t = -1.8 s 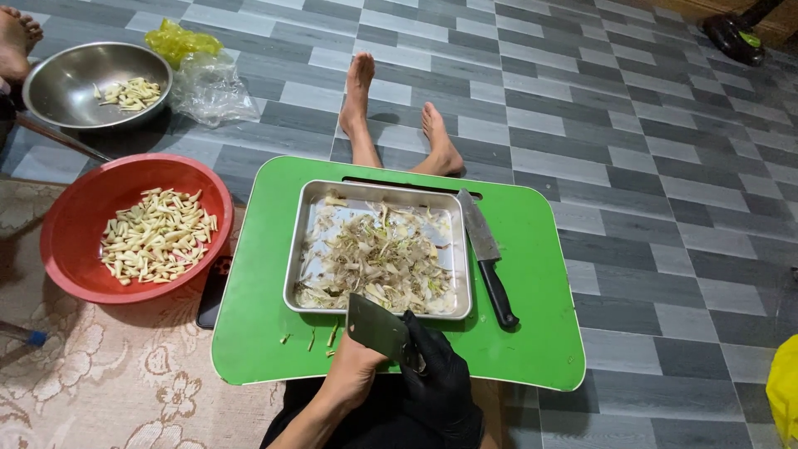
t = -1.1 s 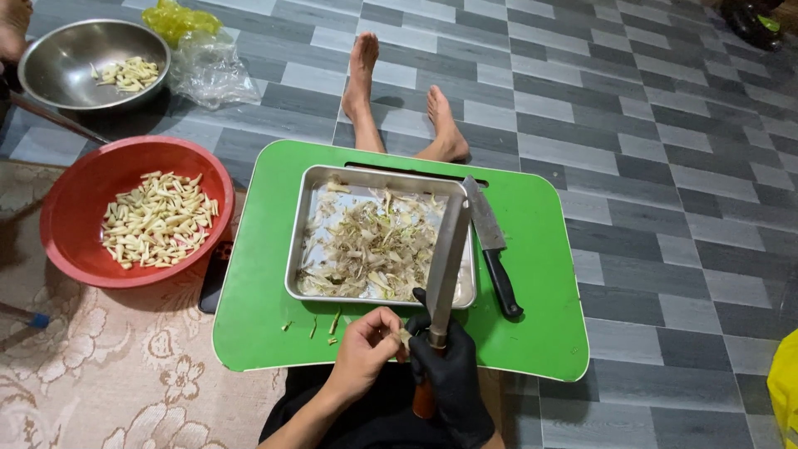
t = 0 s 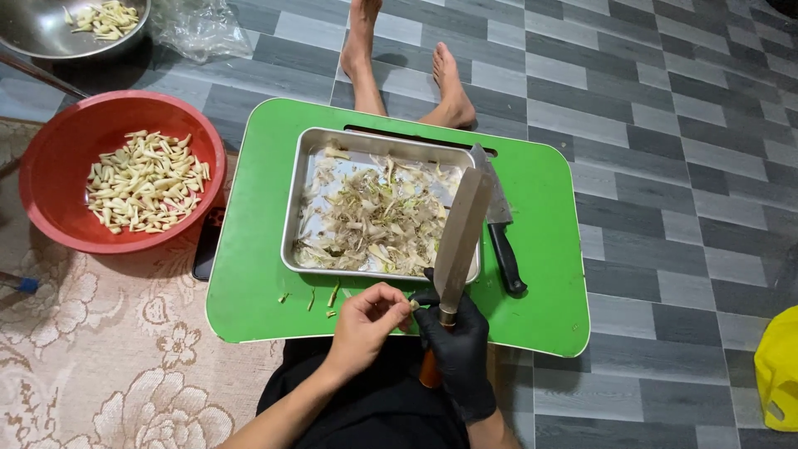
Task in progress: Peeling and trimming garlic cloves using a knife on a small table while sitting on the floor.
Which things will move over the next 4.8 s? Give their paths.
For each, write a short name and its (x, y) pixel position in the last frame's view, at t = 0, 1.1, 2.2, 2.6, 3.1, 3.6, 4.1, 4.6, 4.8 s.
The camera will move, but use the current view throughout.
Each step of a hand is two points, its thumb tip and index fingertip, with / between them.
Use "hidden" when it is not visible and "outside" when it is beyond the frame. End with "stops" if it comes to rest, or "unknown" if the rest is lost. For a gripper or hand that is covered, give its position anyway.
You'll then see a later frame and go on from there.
wooden-handled cleaver: (454, 268) (436, 279) (436, 289) (448, 276) (447, 272) (448, 277) (437, 278) (458, 274) (460, 273)
garlic clove: (413, 304) (414, 322) (404, 317) (402, 319) (408, 312) stops
left hand: (406, 310)/(406, 310) (406, 328)/(405, 324) (398, 321)/(395, 319) (393, 322)/(397, 318) (404, 319)/(410, 301) (406, 321)/(407, 319) (406, 323)/(404, 321) (395, 316)/(396, 297) (399, 317)/(404, 308)
right hand: (420, 318)/(429, 288) (425, 331)/(423, 310) (413, 330)/(413, 312) (413, 326)/(413, 312) (422, 315)/(423, 303) (417, 320)/(423, 309) (412, 327)/(421, 306) (426, 311)/(435, 277) (427, 309)/(433, 284)

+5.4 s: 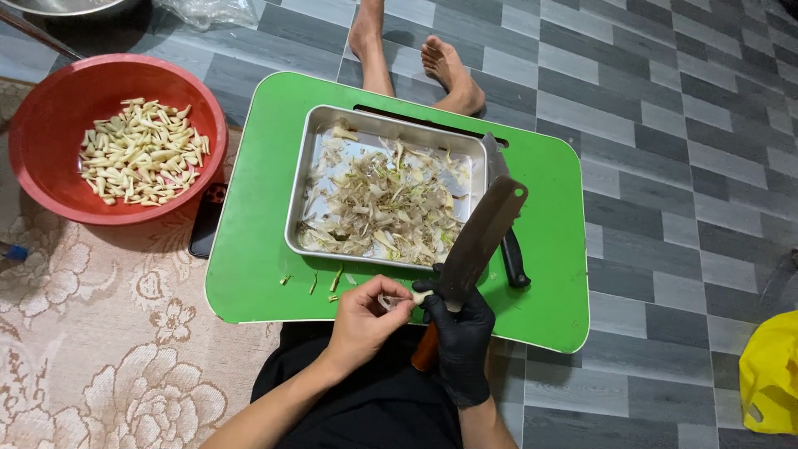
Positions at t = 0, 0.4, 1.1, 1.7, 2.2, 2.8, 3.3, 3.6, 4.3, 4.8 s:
wooden-handled cleaver: (465, 266) (452, 266) (456, 272) (458, 271) (482, 278) (474, 266) (476, 275) (488, 267) (494, 265) (405, 295)
garlic clove: (419, 297) (411, 303) (414, 304) (412, 310) (428, 310) (417, 298) (420, 312) (434, 299) (389, 268) (392, 277)
left hand: (408, 307)/(409, 303) (406, 312)/(405, 303) (409, 312)/(404, 306) (397, 319)/(387, 313) (394, 247)/(395, 239) (407, 307)/(414, 302) (408, 313)/(404, 308) (388, 251)/(390, 239) (383, 278)/(386, 267) (382, 289)/(398, 272)
right hand: (428, 301)/(436, 276) (419, 308)/(419, 293) (421, 310)/(425, 292) (432, 310)/(439, 272) (450, 320)/(453, 272) (439, 312)/(435, 295) (444, 317)/(439, 281) (453, 306)/(456, 264) (454, 293)/(463, 255) (427, 323)/(411, 282)

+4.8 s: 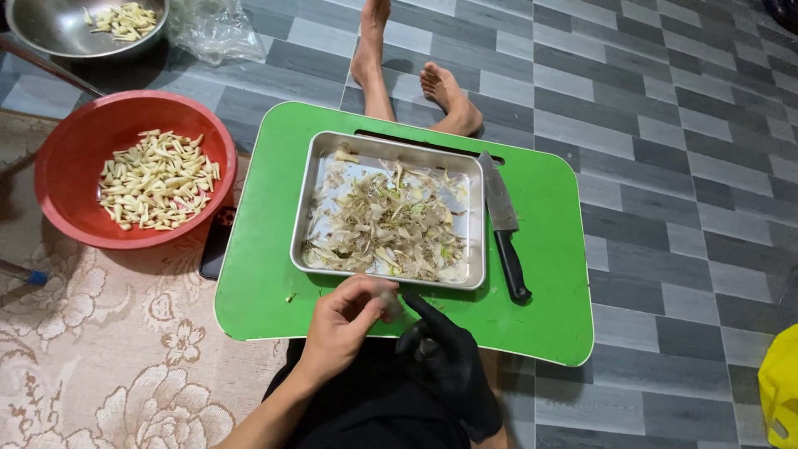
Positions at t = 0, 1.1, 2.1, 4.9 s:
wooden-handled cleaver: (401, 314) (421, 291) hidden (440, 259)
left hand: (379, 308)/(394, 292) (355, 303)/(353, 294) (382, 238)/(388, 230) (373, 306)/(371, 303)
right hand: (423, 342)/(408, 301) (426, 333)/(425, 330) unknown

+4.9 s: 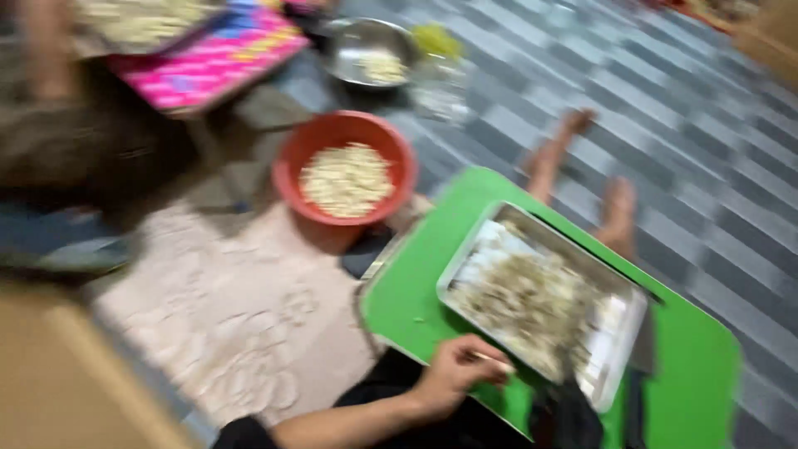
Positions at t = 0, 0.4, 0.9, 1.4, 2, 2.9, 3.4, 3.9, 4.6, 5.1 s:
wooden-handled cleaver: (567, 368) (559, 354) (487, 371) (497, 363) (506, 369) hidden hidden hidden (489, 391) (444, 389)
garlic clove: (499, 367) (491, 363) (501, 368) (490, 366) (496, 370) (491, 373) (498, 386) (505, 400) (499, 379) (412, 337)
left hand: (500, 375)/(499, 372) (489, 363)/(496, 359) (491, 375)/(492, 370) (491, 376)/(485, 366) (489, 376)/(481, 363) (483, 380)/(471, 366) unknown
right hand: (556, 408)/(563, 378) (553, 402)/(564, 375) (498, 421)/(511, 375) (502, 419)/(509, 374) (509, 416)/(510, 375) unknown

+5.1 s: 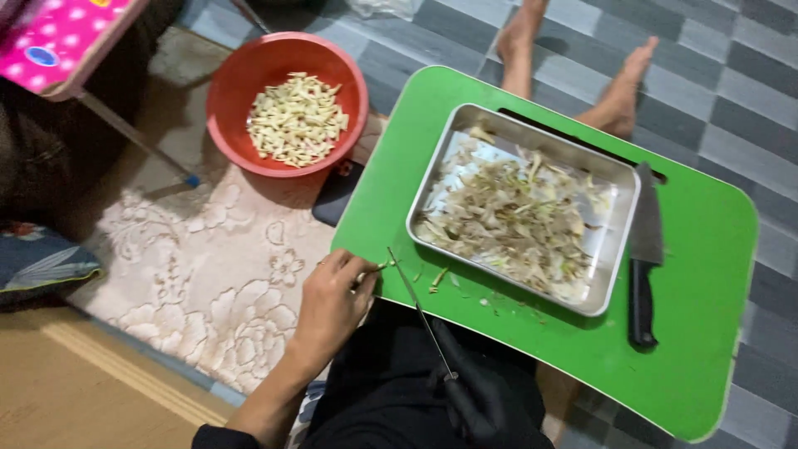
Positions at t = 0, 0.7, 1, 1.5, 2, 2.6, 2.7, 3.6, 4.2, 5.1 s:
wooden-handled cleaver: (420, 312) (396, 306) (396, 310) (450, 306) (492, 303) (502, 311) (500, 310) (543, 298) (495, 305) (509, 301)
garlic clove: (375, 268) (370, 270) (370, 269) (426, 294) (486, 321) (489, 319) (489, 319) (493, 318) (492, 325) (489, 335)
left hand: (374, 279)/(375, 265) (366, 277)/(371, 275) (366, 278)/(369, 268) (403, 291)/(407, 285) (487, 316)/(486, 309) (489, 321)/(486, 314) (490, 321)/(486, 314) (488, 319)/(484, 315) (485, 334)/(492, 327) (479, 333)/(473, 331)
right hand: (453, 389)/(438, 335) (425, 373)/(406, 323) (428, 381)/(418, 380) (465, 385)/(468, 323) (498, 358)/(494, 311) (505, 357)/(490, 320) (504, 357)/(492, 319) (498, 339)/(511, 325) (497, 352)/(532, 305) (491, 349)/(519, 297)

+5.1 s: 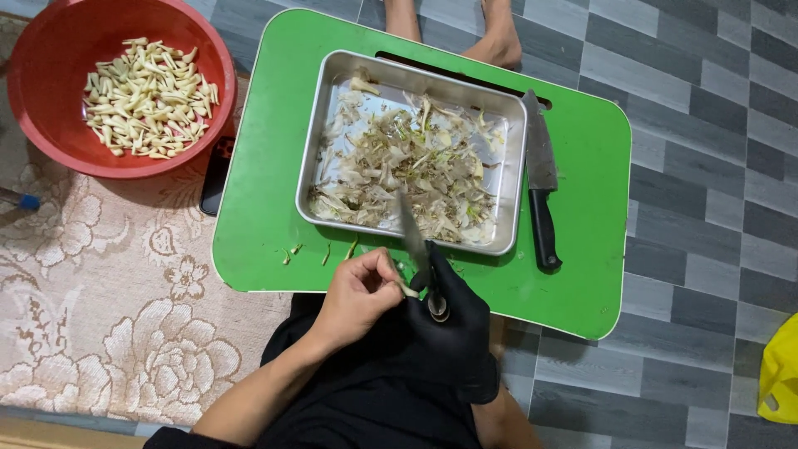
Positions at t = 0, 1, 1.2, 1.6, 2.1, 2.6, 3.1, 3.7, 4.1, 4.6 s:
wooden-handled cleaver: (419, 253) (421, 258) (452, 248) (456, 246) (407, 262) (411, 257) (431, 270) (406, 271) (419, 262) (378, 279)
garlic clove: (408, 291) (410, 299) (412, 296) (412, 289) (403, 273) (404, 270) (389, 261) (385, 265) stops
left hand: (398, 290)/(391, 290) (399, 301)/(396, 297) (399, 297)/(400, 292) (406, 293)/(410, 288) (399, 281)/(399, 270) (401, 278)/(401, 270) (388, 267)/(396, 248) (380, 270)/(388, 257) (386, 278)/(380, 275) (386, 274)/(387, 265)
right hand: (411, 304)/(428, 247) (415, 307)/(428, 263) (420, 306)/(422, 278) (424, 295)/(428, 269) (418, 310)/(411, 261) (423, 308)/(413, 265) (440, 306)/(414, 280) (419, 322)/(408, 274) (428, 321)/(420, 275) (404, 326)/(402, 270)

